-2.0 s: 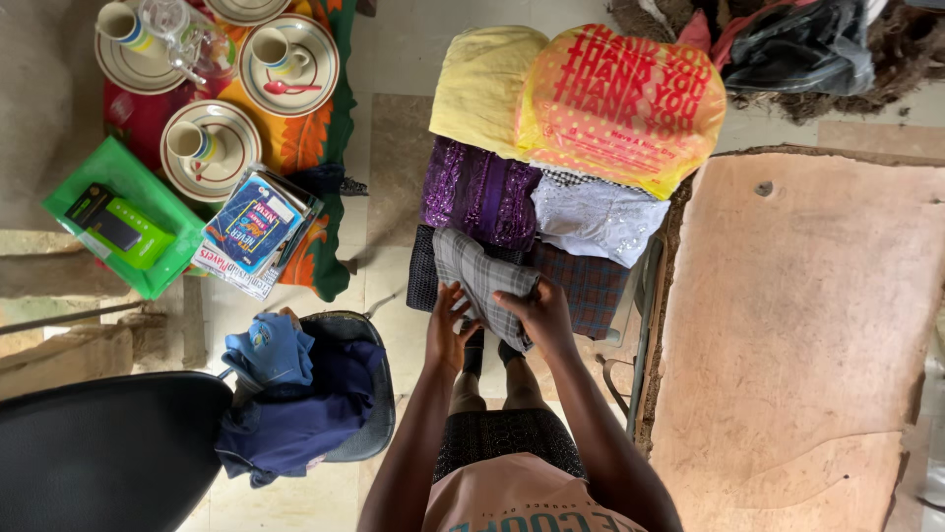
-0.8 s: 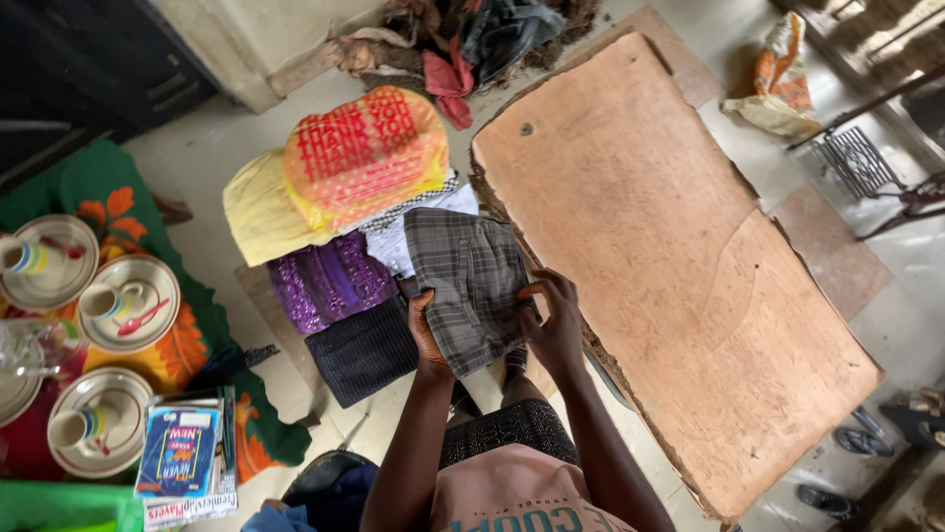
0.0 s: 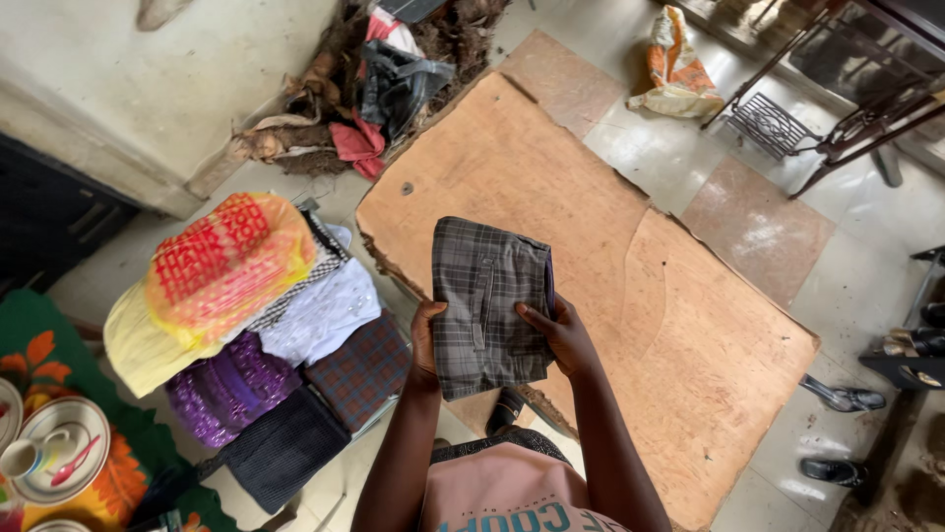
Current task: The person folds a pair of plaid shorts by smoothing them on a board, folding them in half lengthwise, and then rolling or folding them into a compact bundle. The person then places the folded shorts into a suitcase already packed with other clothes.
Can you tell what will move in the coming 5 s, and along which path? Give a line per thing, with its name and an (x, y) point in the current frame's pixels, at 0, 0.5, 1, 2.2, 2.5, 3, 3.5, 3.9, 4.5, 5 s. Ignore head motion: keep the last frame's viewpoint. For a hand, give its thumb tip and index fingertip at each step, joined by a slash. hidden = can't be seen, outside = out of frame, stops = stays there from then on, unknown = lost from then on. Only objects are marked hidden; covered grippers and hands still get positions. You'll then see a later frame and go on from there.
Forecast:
gray plaid shorts: (492, 304) (598, 303) (634, 283) (628, 279) (629, 277) (630, 280) (643, 263) (612, 259) stops
left hand: (442, 304)/(457, 300) (574, 264)/(567, 252) (607, 280)/(596, 269) (606, 273)/(603, 253) (611, 276)/(615, 263) (616, 280)/(612, 266) (621, 226)/(617, 242) (580, 218)/(567, 225) (574, 224)/(571, 204) (606, 264)/(605, 235)
right hand: (522, 308)/(519, 296) (626, 314)/(620, 302) (674, 282)/(665, 279) (634, 304)/(651, 304) (629, 302)/(649, 305) (631, 295)/(638, 305) (629, 255)/(633, 257) (581, 224)/(586, 217) (602, 274)/(631, 263) (611, 274)/(627, 269)

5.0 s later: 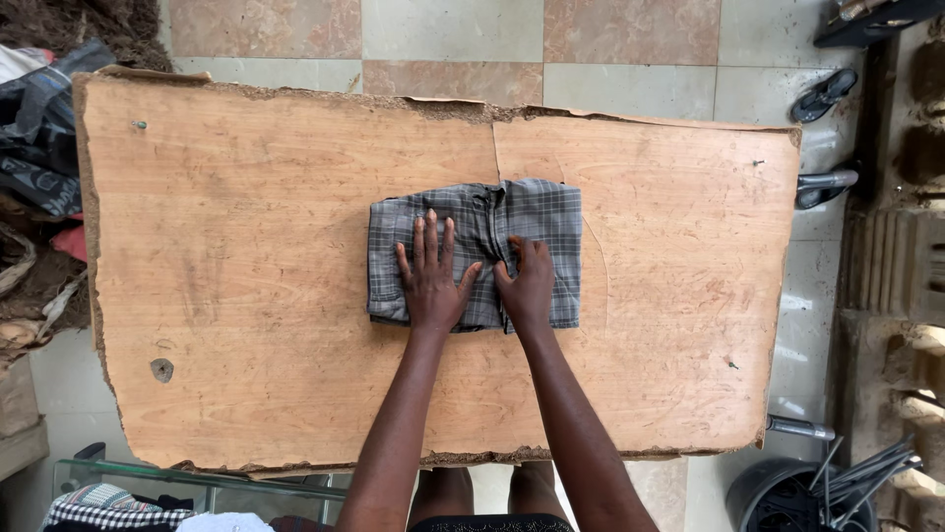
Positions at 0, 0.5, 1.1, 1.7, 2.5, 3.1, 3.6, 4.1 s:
gray plaid shorts: (477, 254) (497, 254) (521, 253) stops
right hand: (498, 263)/(514, 240) (615, 251)/(616, 242) (613, 243)/(621, 227) (597, 245)/(620, 223) (580, 216)/(587, 200) (579, 216)/(587, 204) (534, 244)/(546, 220) (572, 166)/(576, 165)

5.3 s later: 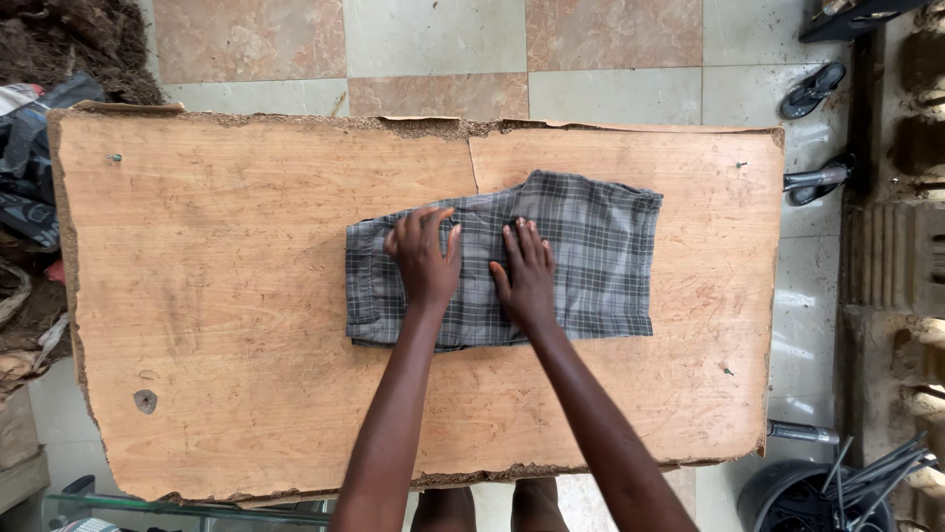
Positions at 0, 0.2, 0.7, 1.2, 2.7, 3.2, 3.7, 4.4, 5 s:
gray plaid shorts: (503, 266) (506, 273) (499, 270) (500, 270) (498, 287) (498, 292) stops
left hand: (457, 229)/(447, 214) (500, 200)/(499, 193) (533, 202)/(532, 194) (545, 205)/(542, 196) (367, 320)/(333, 313) (368, 339)/(347, 353) (352, 341)/(347, 352) (357, 337)/(339, 325) (326, 272)/(326, 251)
right hand: (496, 262)/(509, 229) (494, 270)/(509, 237) (492, 268)/(510, 234) (493, 264)/(510, 233) (515, 290)/(533, 257) (623, 327)/(637, 312) (491, 372)/(495, 338) (574, 342)/(577, 332) (634, 262)/(624, 248)

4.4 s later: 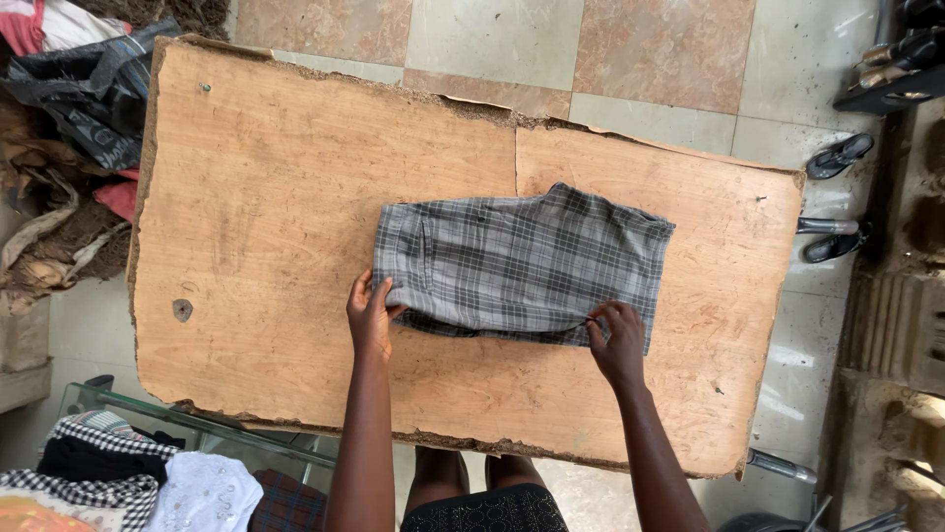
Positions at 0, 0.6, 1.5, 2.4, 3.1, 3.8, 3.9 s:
gray plaid shorts: (523, 270) (525, 254) (522, 186) (473, 255) stops
left hand: (388, 277)/(372, 266) (378, 202)/(381, 185) (424, 185)/(385, 155) (364, 325)/(356, 304) (400, 250)/(379, 248) (368, 245)/(340, 233) (381, 253)/(350, 232)
right hand: (587, 324)/(591, 316) (658, 254)/(651, 239) (631, 139)/(659, 111) (503, 328)/(520, 301) (452, 248)/(466, 218) (470, 260)/(489, 226) (480, 269)/(500, 236)

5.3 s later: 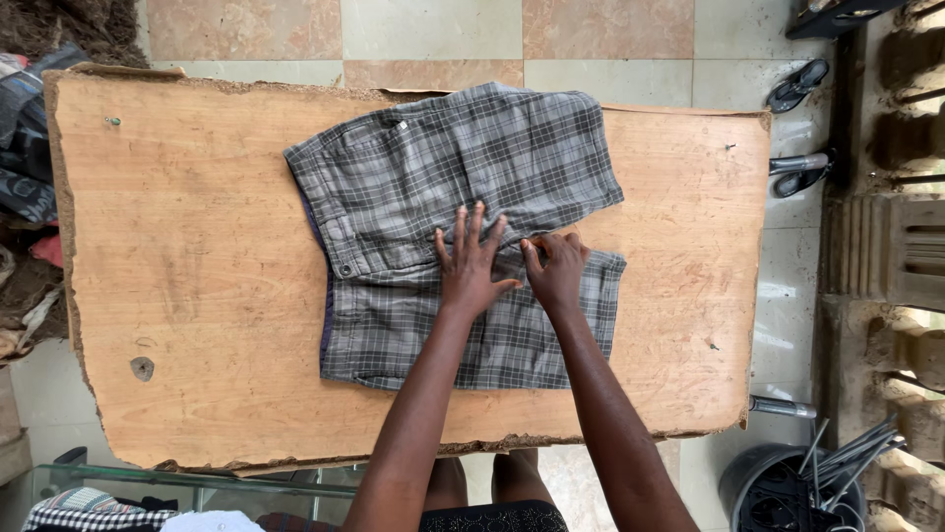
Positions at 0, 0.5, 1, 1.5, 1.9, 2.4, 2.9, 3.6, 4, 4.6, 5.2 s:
gray plaid shorts: (465, 248) (466, 248) (460, 256) (460, 256) (460, 256) (463, 261) (469, 274) (478, 270) (475, 269) stops
left hand: (519, 288)/(504, 217) (517, 300)/(498, 210) (506, 315)/(474, 253) (466, 330)/(411, 288) (355, 358)/(306, 349) (349, 373)/(327, 372) (355, 398)/(340, 398) (372, 330)/(339, 321) (364, 306)/(344, 315) (361, 307)/(345, 319) (371, 313)/(347, 305)
right hand: (522, 244)/(532, 249) (511, 247)/(526, 238) (508, 279)/(510, 267) (548, 286)/(576, 258) (534, 328)/(557, 294) (590, 368)/(615, 351) (610, 374)/(623, 366) (603, 368)/(618, 370) (619, 359)/(626, 352) (565, 284)/(571, 277) (520, 260)/(529, 254)

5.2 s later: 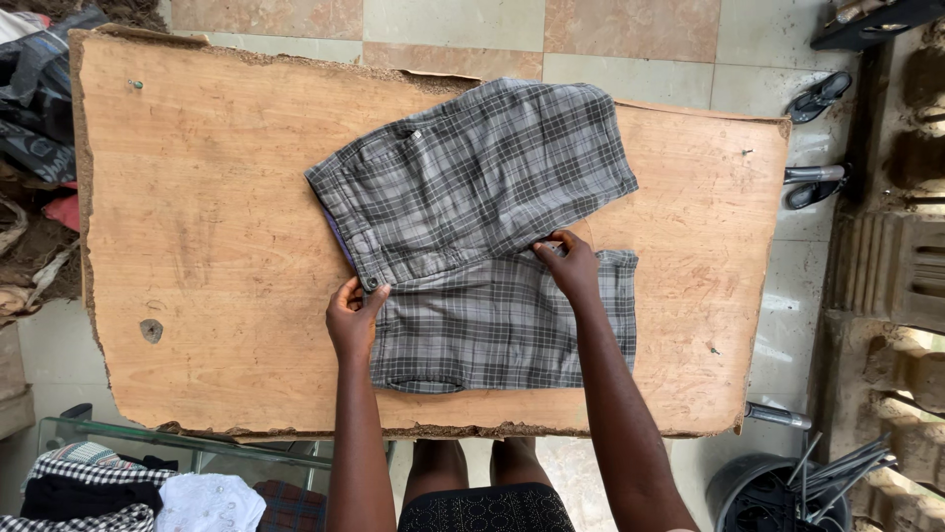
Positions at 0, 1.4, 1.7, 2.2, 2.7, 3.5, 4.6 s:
gray plaid shorts: (484, 254) (493, 257) (492, 258) (492, 257) (492, 272) (485, 221) (459, 172)
left hand: (387, 287)/(363, 278) (409, 354)/(364, 333) (399, 370)/(365, 360) (380, 382)/(365, 379) (375, 400)/(348, 384) (358, 313)/(349, 299) (328, 170)/(320, 175)
right hand: (537, 246)/(546, 242) (623, 361)/(648, 353) (622, 370)/(633, 373) (629, 373)/(626, 377) (645, 387)/(652, 375) (703, 210)/(698, 187) (513, 81)/(538, 43)

